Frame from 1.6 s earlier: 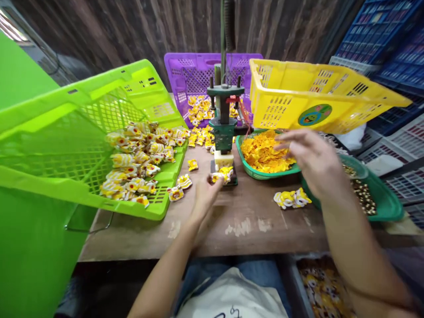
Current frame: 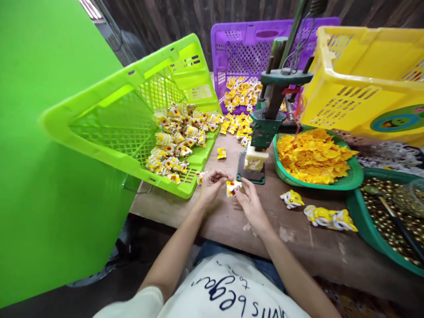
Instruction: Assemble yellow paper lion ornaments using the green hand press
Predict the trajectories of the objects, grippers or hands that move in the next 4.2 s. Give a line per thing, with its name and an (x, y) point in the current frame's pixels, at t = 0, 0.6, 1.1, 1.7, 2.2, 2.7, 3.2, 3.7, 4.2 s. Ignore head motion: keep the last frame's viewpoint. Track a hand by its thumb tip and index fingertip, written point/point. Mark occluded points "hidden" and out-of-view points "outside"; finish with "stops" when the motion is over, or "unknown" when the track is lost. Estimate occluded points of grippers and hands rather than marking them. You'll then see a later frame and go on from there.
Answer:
yellow and white lion head piece: (233, 187) (242, 197) (243, 196) (246, 198) (245, 203) (246, 205) (243, 200) (247, 200) (248, 204)
yellow lion body piece: (221, 154) (225, 154) (225, 163) (241, 185) (240, 191) (243, 194) (244, 189) (247, 188) (246, 192)
left hand: (229, 180)/(226, 178) (226, 158)/(224, 149) (230, 167)/(229, 159) (239, 182)/(243, 174) (238, 180)/(248, 181) (245, 182)/(253, 183) (242, 178)/(248, 180) (241, 178)/(252, 179) (242, 178)/(253, 181)
right hand: (236, 193)/(239, 181) (241, 202)/(242, 195) (243, 200)/(244, 192) (241, 205)/(244, 189) (247, 209)/(243, 191) (250, 210)/(245, 194) (252, 206)/(249, 189) (299, 152)/(300, 151) (267, 203)/(268, 201)

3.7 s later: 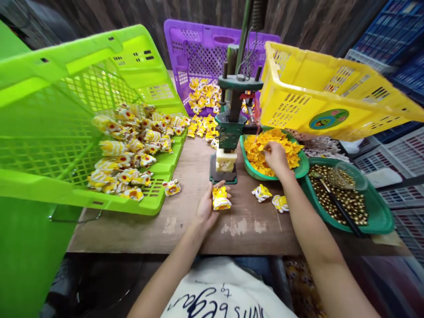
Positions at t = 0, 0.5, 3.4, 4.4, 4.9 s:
yellow and white lion head piece: (221, 203) (222, 207) (234, 223) (232, 222) (229, 225)
yellow lion shell piece: hidden (236, 196) (234, 210) (232, 210) (229, 211)
right hand: (262, 151)/(262, 150) (240, 203)/(240, 200) (237, 213)/(232, 203) (236, 213)/(231, 205) (233, 215)/(229, 218)

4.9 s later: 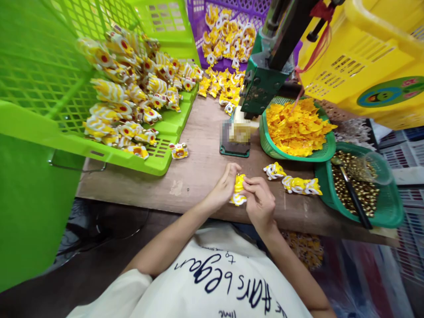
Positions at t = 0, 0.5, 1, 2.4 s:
yellow and white lion head piece: (238, 197) (232, 184) (240, 149) (240, 136)
yellow lion shell piece: (240, 183) (231, 171) (243, 136) hidden
left hand: (233, 163)/(240, 172) (217, 151)/(230, 160) (218, 135)/(221, 136) (222, 127)/(228, 123)
right hand: (244, 187)/(239, 190) (236, 181)/(237, 169) (235, 152)/(242, 147) (235, 139)/(241, 133)

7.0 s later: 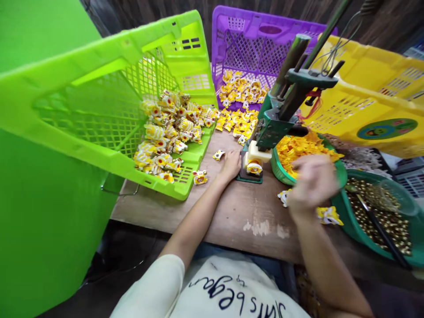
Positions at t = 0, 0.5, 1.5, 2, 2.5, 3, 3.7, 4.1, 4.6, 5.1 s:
yellow and white lion head piece: (254, 168) (252, 168) (288, 212) (298, 215) stops
yellow and white lion head piece: (200, 178) (205, 176) (239, 187) (254, 196) (259, 198) (261, 199) (260, 205) (260, 206) (250, 200) (255, 206)
yellow lion body piece: (219, 155) (219, 155) (219, 155) (219, 155) (220, 152) (231, 177) (247, 190) (252, 192) (241, 188) (248, 192)
left hand: (240, 157)/(244, 150) (208, 178)/(200, 172) (243, 193)/(238, 176) (258, 205)/(252, 183) (227, 151)/(218, 146) (227, 171)/(233, 173) (244, 185)/(248, 184) (250, 187)/(258, 192) (234, 178)/(244, 182) (243, 180)/(252, 186)
right hand: (284, 164)/(275, 162) (250, 171)/(253, 163) (285, 222)/(292, 225) (291, 229)/(292, 226) (262, 200)/(257, 195) (254, 200)/(253, 186) (251, 208)/(250, 196) (248, 209)/(246, 194) (290, 166)/(290, 163) (297, 183)/(291, 176)

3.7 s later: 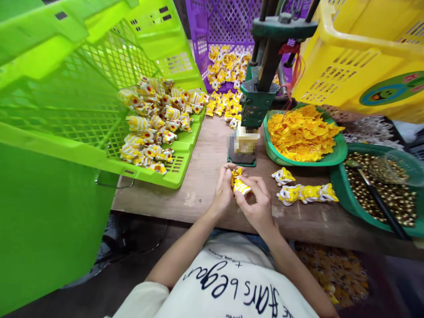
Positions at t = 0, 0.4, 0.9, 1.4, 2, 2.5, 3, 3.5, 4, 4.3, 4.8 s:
yellow and white lion head piece: (242, 186) (242, 187) (237, 183) (240, 188) (237, 193) (239, 200) (239, 202) (239, 206) (242, 209) (244, 210) (239, 208)
yellow lion shell piece: hidden hidden hidden (282, 163) (252, 173) (243, 186) (246, 188) (248, 189) (251, 193) (253, 195) (242, 190)
left hand: (229, 168)/(235, 168) (235, 170)/(245, 175) (223, 163)/(234, 166) (231, 164)/(242, 169) (228, 170)/(238, 174) (238, 172)/(247, 173) (239, 173)/(248, 172) (238, 174)/(249, 172) (243, 178)/(250, 175) (254, 188)/(251, 176) (253, 191)/(253, 176)
right hand: (238, 191)/(237, 179) (237, 192)/(234, 178) (284, 145)/(284, 142) (284, 161)/(279, 155) (248, 182)/(253, 168) (249, 191)/(242, 177) (251, 190)/(247, 178) (253, 193)/(249, 181) (253, 196)/(250, 185) (255, 196)/(252, 187) (251, 196)/(246, 182)

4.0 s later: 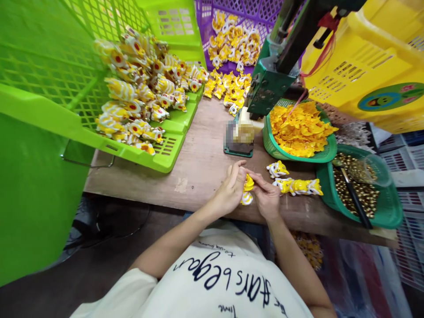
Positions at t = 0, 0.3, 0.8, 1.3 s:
yellow and white lion head piece: (246, 198) (248, 199) (241, 196) (247, 147)
yellow lion shell piece: (248, 183) (250, 184) (240, 179) (246, 137)
left hand: (244, 167)/(248, 164) (254, 178)/(249, 165) (253, 180)/(251, 166) unknown
right hand: (249, 186)/(248, 175) (251, 186)/(250, 176) (249, 185)/(245, 172) (241, 153)/(251, 144)

